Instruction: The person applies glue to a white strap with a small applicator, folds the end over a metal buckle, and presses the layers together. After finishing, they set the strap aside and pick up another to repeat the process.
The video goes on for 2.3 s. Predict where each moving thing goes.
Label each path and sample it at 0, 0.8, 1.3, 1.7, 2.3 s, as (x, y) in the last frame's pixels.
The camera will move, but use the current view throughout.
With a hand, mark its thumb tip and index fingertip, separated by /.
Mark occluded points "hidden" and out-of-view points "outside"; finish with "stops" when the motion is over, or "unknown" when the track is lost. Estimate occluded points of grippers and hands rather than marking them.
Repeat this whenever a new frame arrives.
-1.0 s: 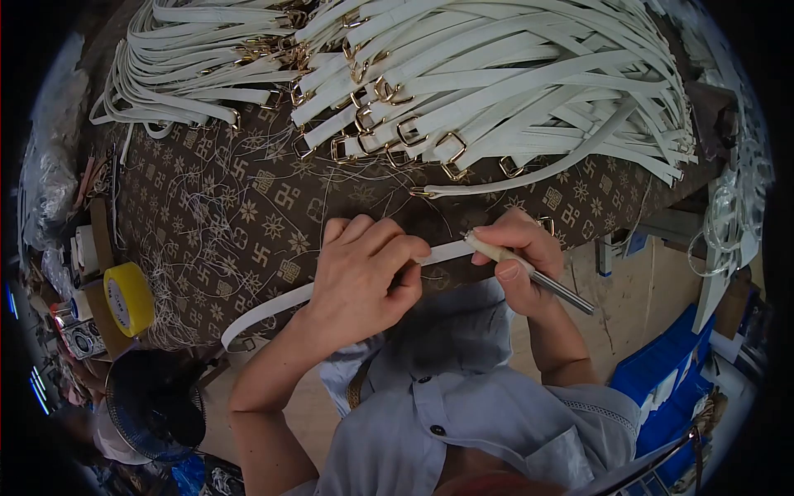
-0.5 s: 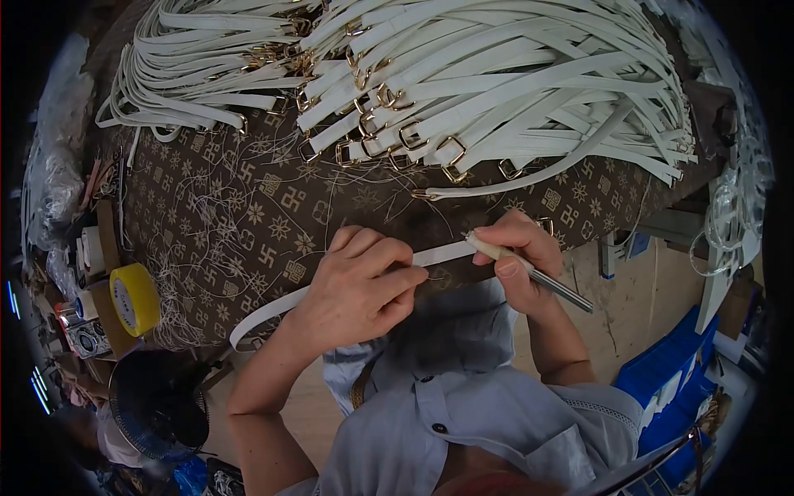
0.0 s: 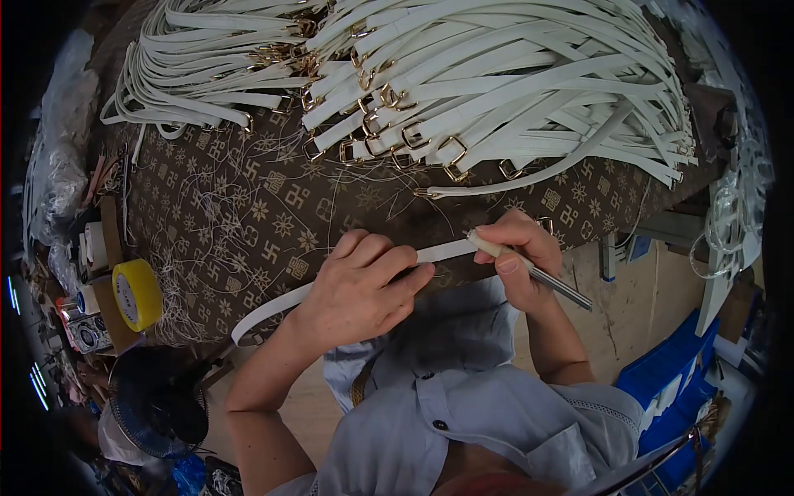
left hand: (403, 291)/(425, 272) (418, 258)/(415, 255) (423, 258)/(416, 254) (420, 258)/(416, 253) (415, 271)/(415, 252)
right hand: (490, 261)/(479, 232) (479, 255)/(473, 225) stops

